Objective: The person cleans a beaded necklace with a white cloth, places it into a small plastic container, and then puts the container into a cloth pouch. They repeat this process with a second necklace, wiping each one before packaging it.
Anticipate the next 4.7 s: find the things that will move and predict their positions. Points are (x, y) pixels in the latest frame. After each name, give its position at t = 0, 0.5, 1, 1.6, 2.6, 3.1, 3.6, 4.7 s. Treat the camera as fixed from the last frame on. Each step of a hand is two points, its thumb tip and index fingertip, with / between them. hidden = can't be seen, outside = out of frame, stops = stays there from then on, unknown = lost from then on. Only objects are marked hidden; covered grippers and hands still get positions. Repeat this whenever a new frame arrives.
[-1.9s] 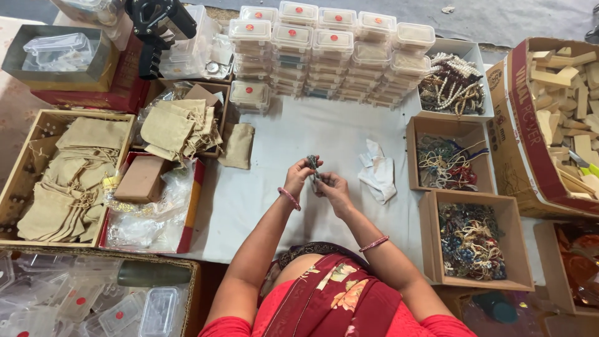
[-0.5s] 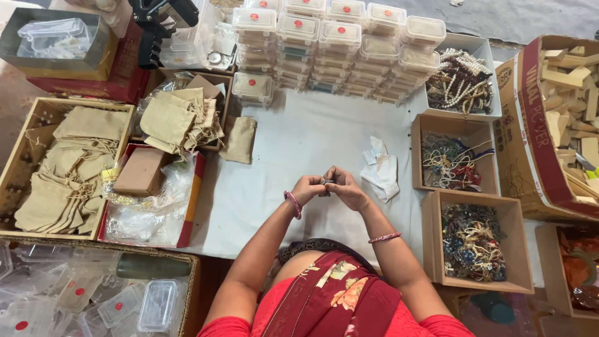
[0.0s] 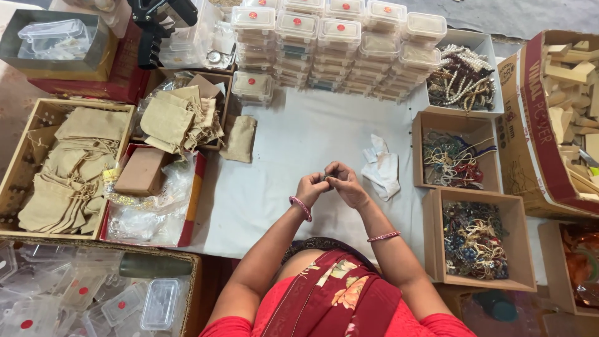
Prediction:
dark beaded necklace: (326, 178) (322, 181) (319, 182) (314, 176) (314, 176) (312, 176) (329, 186) (338, 180)
left hand: (328, 182)/(330, 183) (324, 189)/(320, 180) (323, 187)/(323, 185) (318, 179)/(316, 180) (314, 178)/(311, 176) (310, 176)/(306, 171) (329, 190)/(325, 180) (172, 226)/(155, 234)
right hand: (329, 180)/(330, 175) (325, 185)/(322, 175) (323, 186)/(324, 180) (318, 177)/(317, 170) (322, 174)/(318, 171) (337, 169)/(314, 170) (330, 173)/(320, 173) (342, 170)/(334, 170)

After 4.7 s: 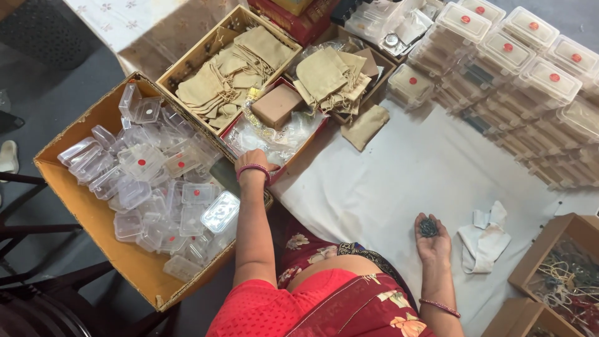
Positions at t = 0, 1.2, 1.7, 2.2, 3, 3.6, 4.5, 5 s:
dark beaded necklace: (428, 227) (426, 228) (427, 228) (420, 231) (414, 240) (413, 240) (412, 243) (409, 237)
small clear plastic bag: hidden hidden (268, 138) (294, 145) (411, 218) (413, 214) (410, 236) (406, 235)
left hand: (278, 167)/(262, 164) (260, 150)/(262, 149) (276, 137)/(268, 129) (296, 153)/(290, 140) (417, 213)/(414, 200) (409, 208)/(407, 205) (399, 256)/(434, 224) (405, 260)/(415, 223)
right hand: (440, 221)/(431, 215) (438, 219)/(429, 215) (438, 221)/(429, 216) (429, 221)/(423, 217) (421, 229)/(419, 226) (420, 230)/(418, 226) (419, 232)/(413, 230) (406, 232)/(409, 231)

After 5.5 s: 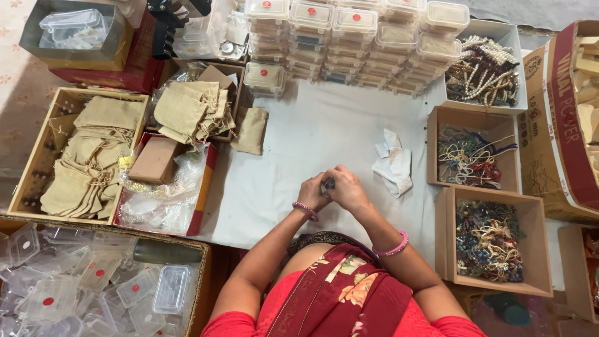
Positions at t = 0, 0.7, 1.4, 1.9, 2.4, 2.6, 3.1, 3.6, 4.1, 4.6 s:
dark beaded necklace: (328, 183) (325, 185) (320, 183) (318, 178) (324, 181) (342, 166) (349, 167) (349, 170) (349, 167) (348, 165)
small clear plastic bag: (328, 185) (325, 186) (320, 183) (319, 181) (324, 181) (342, 166) (349, 167) (349, 170) (349, 167) (348, 165)
beige drawstring pouch: hidden hidden hidden hidden hidden hidden hidden hidden (168, 104) (300, 156)
beige drawstring pouch: hidden hidden hidden hidden hidden hidden hidden hidden (165, 107) (273, 167)
left hand: (334, 192)/(329, 180) (334, 186)/(330, 178) (330, 189)/(325, 178) (330, 187)/(323, 173) (331, 197)/(315, 157) (321, 189)/(302, 158) (263, 160)/(252, 146) (207, 130)/(199, 124) (177, 119)/(172, 117) (310, 180)/(307, 176)
right hand: (327, 192)/(326, 180) (328, 188)/(324, 181) (343, 173)/(339, 167) (329, 189)/(325, 176) (337, 181)/(337, 176) (340, 173)/(346, 160) (337, 190)/(348, 166) (340, 191)/(347, 172) (339, 188)/(346, 170) (337, 187)/(340, 168)

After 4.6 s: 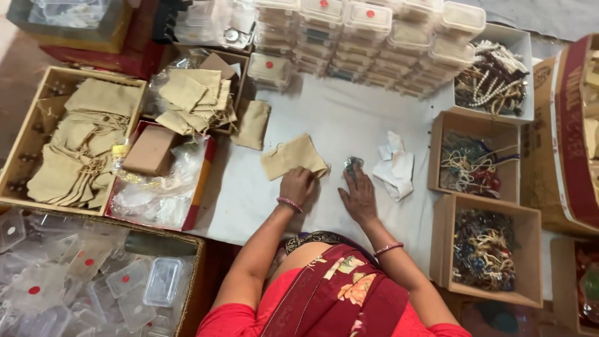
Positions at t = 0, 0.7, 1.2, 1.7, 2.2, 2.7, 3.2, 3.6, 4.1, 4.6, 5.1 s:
dark beaded necklace: (353, 168) (343, 180) (337, 187) (339, 190) (318, 182) (324, 186) (329, 189) hidden hidden hidden hidden
small clear plastic bag: (353, 168) (343, 180) (337, 187) (339, 190) (318, 182) (325, 186) (331, 190) hidden hidden hidden hidden
beige drawstring pouch: (305, 154) (308, 163) (308, 163) (309, 161) (308, 158) (317, 161) (334, 166) (337, 171) (336, 171) (339, 190) (327, 176)
beige drawstring pouch: (277, 163) (286, 157) (221, 97) (188, 104) stops
left hand: (313, 180)/(310, 175) (292, 164)/(286, 151) (215, 102)/(193, 92) (312, 182)/(312, 170) (313, 173)/(312, 170) (325, 179)/(328, 177) (321, 179)/(312, 165) (326, 194)/(325, 176) (330, 195)/(326, 189) (330, 179)/(323, 186) (306, 195)/(313, 187)
right hand: (339, 189)/(344, 171) (339, 181)/(347, 175) (344, 185)/(348, 178) (347, 187)/(349, 180) (327, 188)/(323, 185) (330, 189)/(328, 185) (336, 189)/(340, 181) (337, 191)/(336, 182) (333, 192)/(337, 180) (352, 183)/(351, 180) (339, 207)/(342, 189)

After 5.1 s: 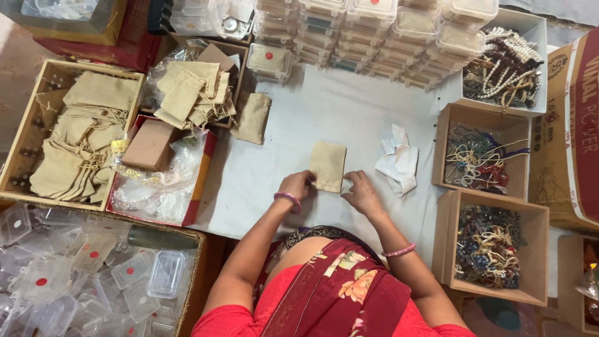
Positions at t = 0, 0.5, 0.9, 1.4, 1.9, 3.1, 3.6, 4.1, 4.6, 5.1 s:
beige drawstring pouch: (328, 166) (327, 165) (327, 166) (326, 165) (328, 163) (330, 173) (333, 177) (336, 174) (336, 177) (330, 177)
left hand: (306, 185)/(313, 178) (310, 177)/(316, 175) (316, 178)/(315, 177) (322, 188)/(317, 182) (316, 190)/(322, 183) (324, 166)/(327, 156) (324, 170)/(325, 165) (333, 171)/(330, 167) (333, 172)/(331, 164) (329, 164)/(327, 162)
right hand: (341, 197)/(343, 179) (341, 186)/(341, 182) (334, 183)/(341, 179) (341, 186)/(339, 184) (338, 184)/(331, 180) (337, 167)/(337, 163) (331, 175)/(333, 164) (341, 168)/(342, 166) (336, 175)/(336, 171) (330, 181)/(328, 168)

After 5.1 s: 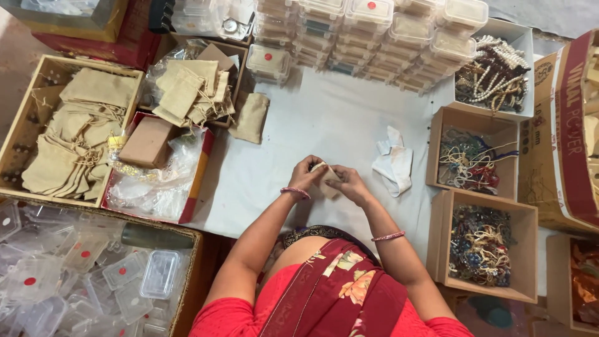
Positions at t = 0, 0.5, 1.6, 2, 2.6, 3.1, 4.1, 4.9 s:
beige drawstring pouch: (327, 180) (322, 181) (340, 158) (336, 160) (337, 163) (335, 165) (350, 161) (364, 140)
clear plastic container: (161, 274) (161, 274) (161, 274) (161, 274) hidden hidden (316, 174) (323, 180)
left hand: (326, 166)/(323, 165) (323, 190)/(313, 169) (207, 186)/(199, 183) (140, 302)/(135, 302) (129, 303)/(126, 310) (177, 273)/(181, 254) (319, 171)/(312, 162) (311, 191)/(312, 151)
right hand: (327, 183)/(325, 170) (326, 177)/(322, 173) (342, 159)/(336, 148) (341, 159)/(334, 148) (343, 161)/(337, 151) (340, 164)/(334, 152) (348, 176)/(346, 161) (352, 154)/(355, 153)

